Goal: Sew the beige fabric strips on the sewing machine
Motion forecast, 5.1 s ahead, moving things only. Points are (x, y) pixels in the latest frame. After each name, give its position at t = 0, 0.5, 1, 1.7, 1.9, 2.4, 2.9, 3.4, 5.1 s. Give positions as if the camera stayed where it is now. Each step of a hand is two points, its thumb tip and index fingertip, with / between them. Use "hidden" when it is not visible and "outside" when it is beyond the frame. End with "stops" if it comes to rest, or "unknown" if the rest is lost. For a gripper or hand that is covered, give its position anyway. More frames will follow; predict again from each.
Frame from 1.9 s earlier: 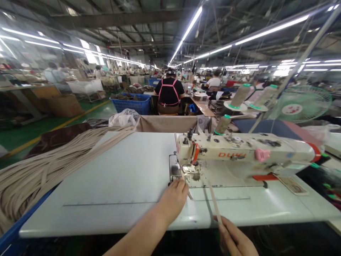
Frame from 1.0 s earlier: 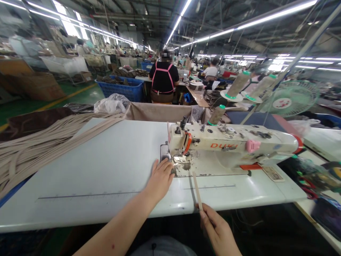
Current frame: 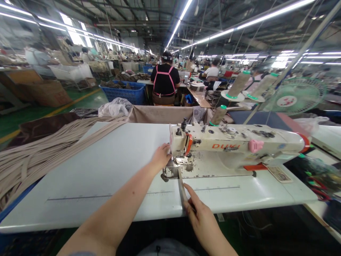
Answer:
beige fabric strip: (170, 142) hidden hidden (166, 143) (157, 140) (141, 147) (133, 151) (131, 152) (46, 161)
beige fabric strip: (182, 188) (178, 178) (177, 176) (178, 176) (176, 171) (173, 164) stops
small dark thread snips: (191, 203) (184, 190) (183, 187) (186, 185) (181, 182) (162, 178) (152, 179) (177, 186) hidden
left hand: (170, 154)/(173, 149) (174, 150)/(174, 143) (171, 151)/(176, 148) (166, 143)/(166, 146) (160, 146)/(161, 151) (147, 168)/(146, 168) (137, 180)/(137, 179) (116, 179)/(120, 177) outside
right hand: (187, 202)/(184, 184) (181, 189)/(176, 179) (180, 186)/(177, 177) (183, 183)/(181, 175) (177, 181)/(174, 179) (160, 172)/(157, 181) (151, 172)/(149, 182) (181, 185)/(177, 171) (179, 186)/(175, 172)

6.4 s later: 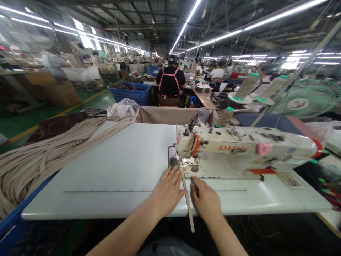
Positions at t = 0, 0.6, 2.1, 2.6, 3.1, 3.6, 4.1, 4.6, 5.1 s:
beige fabric strip: (185, 188) (182, 177) (178, 156) (177, 146) (176, 146) (172, 144) (164, 145) (166, 151) (153, 165)
small dark thread snips: (196, 188) (195, 191) (194, 192) (194, 192) (194, 194) (194, 193) (193, 193) (194, 194) (214, 205)
left hand: (186, 190)/(183, 172) (188, 190)/(183, 171) (182, 174)/(182, 163) (177, 157)/(181, 155) (178, 155)/(179, 155) (175, 161)/(176, 161) (177, 166)/(178, 167) (184, 179)/(183, 173) (180, 188)/(182, 174)
right hand: (195, 187)/(192, 177) (192, 187)/(191, 182) (194, 190)/(191, 184) (195, 190)/(191, 184) (196, 191)/(192, 185) (196, 192)/(192, 187) (196, 193)/(191, 186) (196, 194)/(191, 187) (209, 199)/(204, 194)

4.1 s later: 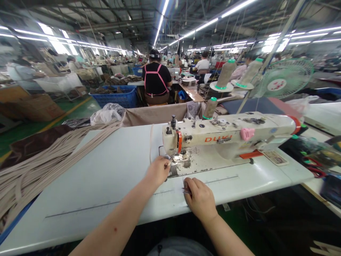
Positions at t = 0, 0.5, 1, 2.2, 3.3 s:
beige fabric strip: (152, 146) (154, 152) (141, 168) (175, 187) (175, 186)
small dark thread snips: (187, 189) (188, 190) (208, 197) outside outside
left hand: (169, 165)/(170, 166) (177, 176)/(176, 170) (174, 186)/(175, 172) (179, 184)/(176, 176) (177, 181)/(177, 176)
right hand: (190, 188)/(185, 182) (190, 189)/(185, 183) (202, 192)/(197, 188) outside (282, 242)/(277, 247)

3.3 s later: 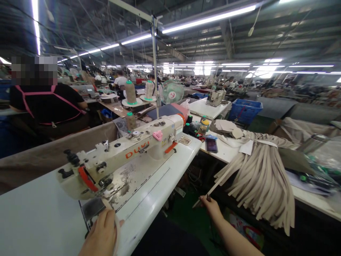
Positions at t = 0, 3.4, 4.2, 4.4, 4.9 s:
beige fabric strip: (117, 224) (107, 201) (88, 179) (85, 174) (87, 173)
beige fabric strip: (221, 179) (135, 195) (128, 203) (120, 210) (109, 211)
small dark thread snips: (208, 198) (150, 202) (146, 212) (139, 219) (125, 218)
left hand: (117, 216)/(116, 210) (105, 221)/(116, 202) (96, 204)/(100, 195) (93, 195)/(96, 186) unknown
right hand: (203, 191)/(203, 196) (141, 206)/(140, 200) (136, 218)/(134, 205) (131, 224)/(127, 209) (118, 223)/(113, 215)

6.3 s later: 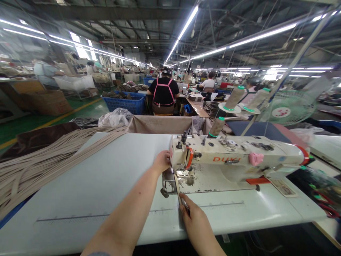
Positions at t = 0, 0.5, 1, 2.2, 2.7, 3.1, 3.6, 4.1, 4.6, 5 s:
beige fabric strip: (170, 149) (155, 146) (141, 153) (112, 164) (51, 175) (71, 163) hidden hidden hidden hidden
beige fabric strip: (178, 188) (177, 186) (174, 180) (177, 180) (177, 181) (177, 182) (177, 183) (177, 186) stops
small dark thread snips: (185, 206) (186, 202) (163, 194) (180, 206) (179, 207) (179, 208) (179, 209) (180, 209) (177, 211) (177, 211)
left hand: (173, 160)/(176, 156) (161, 158)/(161, 161) (145, 179)/(144, 179) (71, 199)/(76, 195) outside outside (87, 194)/(88, 187) (171, 199)/(176, 186) (172, 204)/(180, 190) (171, 207)/(179, 191)
right hand: (182, 204)/(178, 193) (179, 198)/(177, 195) (161, 184)/(158, 194) (185, 206)/(178, 188) unknown

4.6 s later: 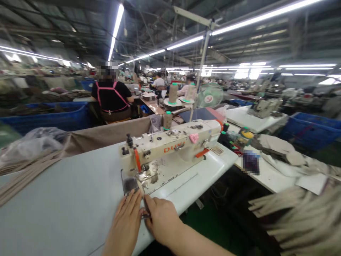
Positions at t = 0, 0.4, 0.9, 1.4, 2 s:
beige fabric strip: (142, 191) (142, 189) (142, 188) (141, 190) (122, 157)
small dark thread snips: (145, 213) (146, 213) (146, 214) (147, 213) (155, 208)
left hand: (140, 210)/(145, 192) (139, 213)/(143, 193) (139, 213)/(143, 194) (141, 210)/(144, 192) (141, 198)/(141, 185)
right hand: (148, 216)/(145, 197) (144, 219)/(145, 197) (145, 219)/(146, 196) (148, 215)/(145, 200) (154, 206)/(148, 204)

